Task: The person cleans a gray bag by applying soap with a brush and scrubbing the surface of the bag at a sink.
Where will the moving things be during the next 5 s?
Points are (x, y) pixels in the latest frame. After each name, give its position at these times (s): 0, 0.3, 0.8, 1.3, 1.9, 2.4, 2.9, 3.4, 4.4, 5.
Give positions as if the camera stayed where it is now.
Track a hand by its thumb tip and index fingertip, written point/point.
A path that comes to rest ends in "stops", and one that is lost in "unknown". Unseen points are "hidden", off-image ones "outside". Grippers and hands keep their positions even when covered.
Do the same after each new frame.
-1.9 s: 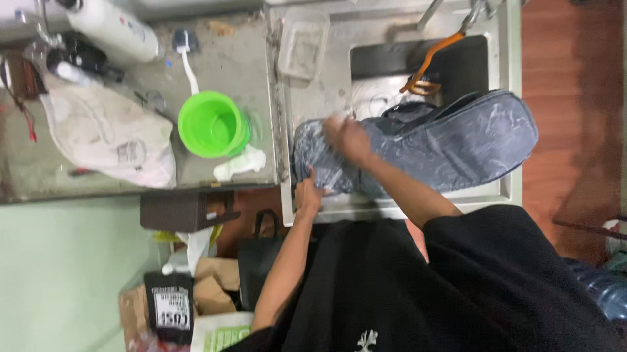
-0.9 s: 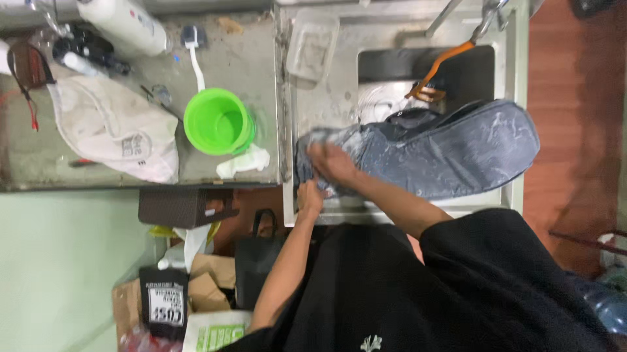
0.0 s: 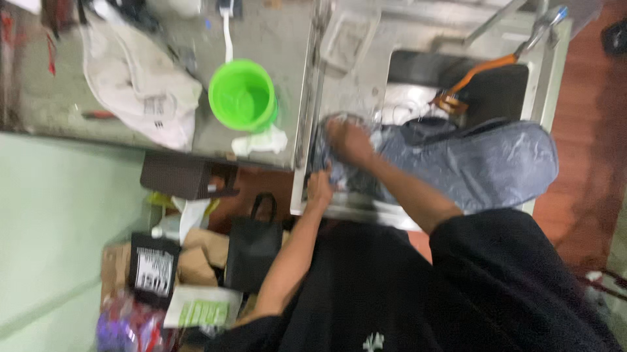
small wooden scrub brush: (336, 127) (349, 115) (350, 137) (358, 104) (332, 135) (370, 104) (382, 133) (377, 145) (331, 135) (321, 161)
left hand: (338, 181)/(329, 167) (338, 184)/(332, 169) (339, 182)/(332, 168) (339, 183)/(332, 168) (340, 183)/(331, 169) (340, 181)/(331, 162) (338, 165)/(333, 165) (352, 141)/(347, 118) (364, 189)/(360, 175) (364, 189)/(360, 182)
right hand: (333, 135)/(330, 124) (341, 133)/(343, 126) (345, 152)/(344, 142) (346, 126)/(351, 116) (323, 142)/(323, 145) (357, 120)/(365, 117) (378, 129)/(384, 120) (368, 155)/(373, 141) (334, 148)/(322, 142) (326, 170)/(311, 171)

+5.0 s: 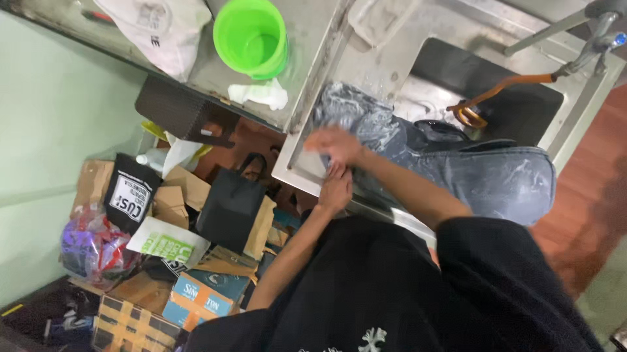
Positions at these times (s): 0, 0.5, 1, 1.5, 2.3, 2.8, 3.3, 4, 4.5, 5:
small wooden scrub brush: (316, 143) (340, 109) (328, 167) (335, 139) (338, 152) (345, 128) (341, 167) (335, 113) (335, 101) (339, 112)
left hand: (352, 184)/(351, 176) (352, 183)/(354, 164) (362, 193)/(356, 190) (360, 192)/(352, 171) (386, 214)/(377, 187) (383, 208)/(376, 184) (383, 208)/(375, 185) (386, 210)/(377, 189) (381, 207)/(375, 188) (382, 207)/(375, 186)
right hand: (319, 154)/(303, 150) (339, 132)/(331, 121) (333, 168)/(321, 164) (340, 158)/(327, 143) (334, 158)/(336, 145) (352, 151)/(337, 143) (340, 158)/(333, 162) (340, 137)/(330, 122) (340, 123)/(328, 108) (345, 131)/(328, 112)

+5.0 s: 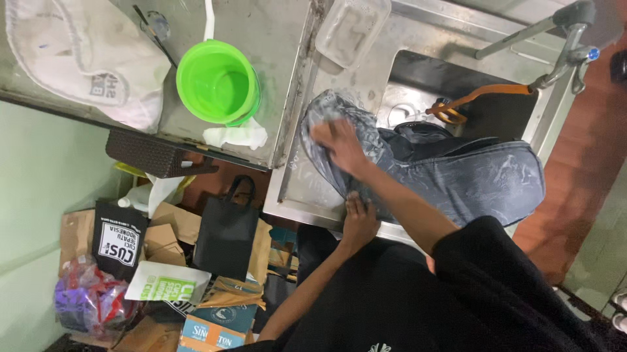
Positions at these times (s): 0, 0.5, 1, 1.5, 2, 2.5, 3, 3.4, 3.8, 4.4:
small wooden scrub brush: (321, 132) (327, 186) (326, 178) (322, 165) (336, 165) (362, 146) (361, 124) (351, 146) (364, 154) (343, 103)
right hand: (330, 149)/(310, 135) (324, 181)/(325, 179) (331, 187)/(312, 181) (333, 170)/(318, 167) (347, 172)/(326, 168) (365, 157)/(370, 148) (361, 131)/(358, 127) (359, 162)/(345, 150) (369, 169)/(357, 162) (338, 129)/(337, 112)

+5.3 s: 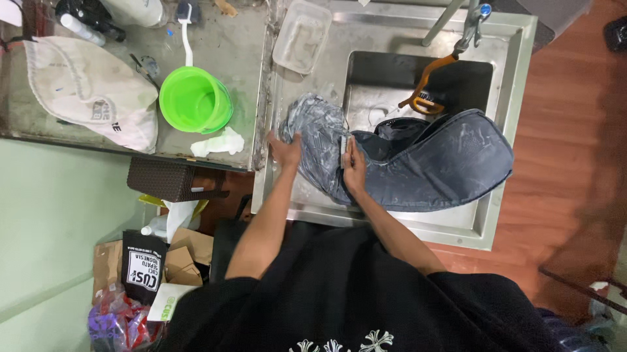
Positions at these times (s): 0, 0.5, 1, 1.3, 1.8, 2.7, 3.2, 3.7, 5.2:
gray fabric bag: (397, 164) (394, 160) (391, 163) (389, 166) (390, 165) (390, 167) (376, 163) (389, 164) (393, 155)
small wooden scrub brush: (347, 151) (336, 149) (354, 178) (362, 192) (328, 143) (406, 142) (348, 164) (389, 129) (386, 111)
left hand: (298, 132)/(273, 127) (277, 95)/(269, 105) (325, 141)/(326, 128) (350, 188)/(360, 175) (353, 200)/(353, 190) (326, 177)/(324, 173) (279, 144)/(267, 142) (336, 171)/(337, 161) (338, 172)/(335, 165)
right hand: (345, 151)/(354, 134) (334, 150)/(347, 133) (320, 150)/(326, 138) (362, 174)/(362, 168) (335, 151)/(324, 148) (402, 153)/(405, 132) (348, 168)/(349, 149) (394, 122)/(388, 126) (392, 115)/(385, 114)

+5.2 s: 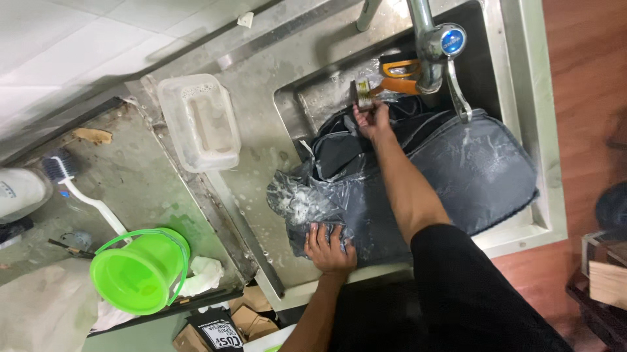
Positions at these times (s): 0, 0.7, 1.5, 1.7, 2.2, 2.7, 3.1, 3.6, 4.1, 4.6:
gray fabric bag: (402, 181) (408, 184) (368, 196) (386, 219) (421, 241) (368, 281) (415, 348) (429, 176) (322, 224) (311, 223)
small wooden scrub brush: (362, 95) (371, 118) (380, 185) (377, 217) (396, 191) hidden hidden hidden hidden (348, 216)
left hand: (348, 240)/(340, 226) (348, 238)/(344, 224) (253, 230)/(248, 225) (252, 245)/(244, 231) (346, 239)/(317, 205) (438, 295)/(397, 287) (405, 345)/(391, 311) (428, 218)/(387, 195) (361, 236)/(371, 216) (292, 267)/(291, 265)
right hand: (372, 96)/(363, 98) (376, 123)/(368, 122) (376, 199)/(380, 163) (372, 222)/(369, 194) (363, 211)/(375, 183) outside/(338, 322) outside/(379, 330) (554, 205)/(420, 143) (273, 228)/(235, 228) (331, 238)/(324, 204)

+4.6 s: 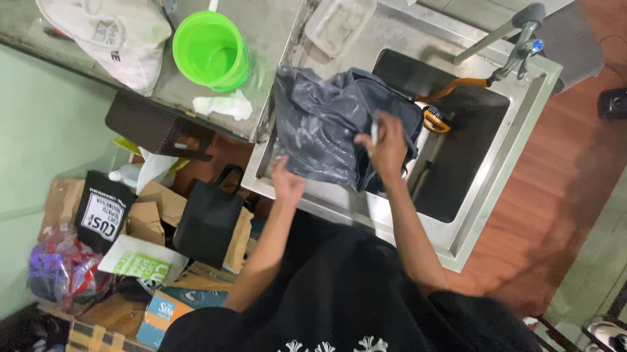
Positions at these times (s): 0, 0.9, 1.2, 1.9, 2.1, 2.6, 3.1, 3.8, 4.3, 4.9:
gray fabric bag: (341, 127) (355, 142) (347, 131) (345, 135) (340, 137) (340, 134) (349, 133) (335, 133) (339, 141) (345, 137)
small wooden scrub brush: (376, 131) (374, 144) (373, 147) (413, 143) (409, 137) (415, 127) (416, 150) (337, 23) (344, 11) (452, 84)
left hand: (290, 154)/(286, 156) (348, 144)/(343, 118) (312, 124)/(305, 102) (307, 142)/(297, 116) (299, 145)/(292, 121) (297, 145)/(291, 123) (304, 142)/(301, 119) stops
right hand: (350, 140)/(372, 111) (363, 174)/(376, 153) (364, 145)/(373, 122) (424, 132)/(415, 131) (414, 131)/(413, 134) (424, 122)/(419, 122) (403, 148)/(421, 141) (332, 33)/(341, 11) (335, 11)/outside (445, 75)/(515, 90)

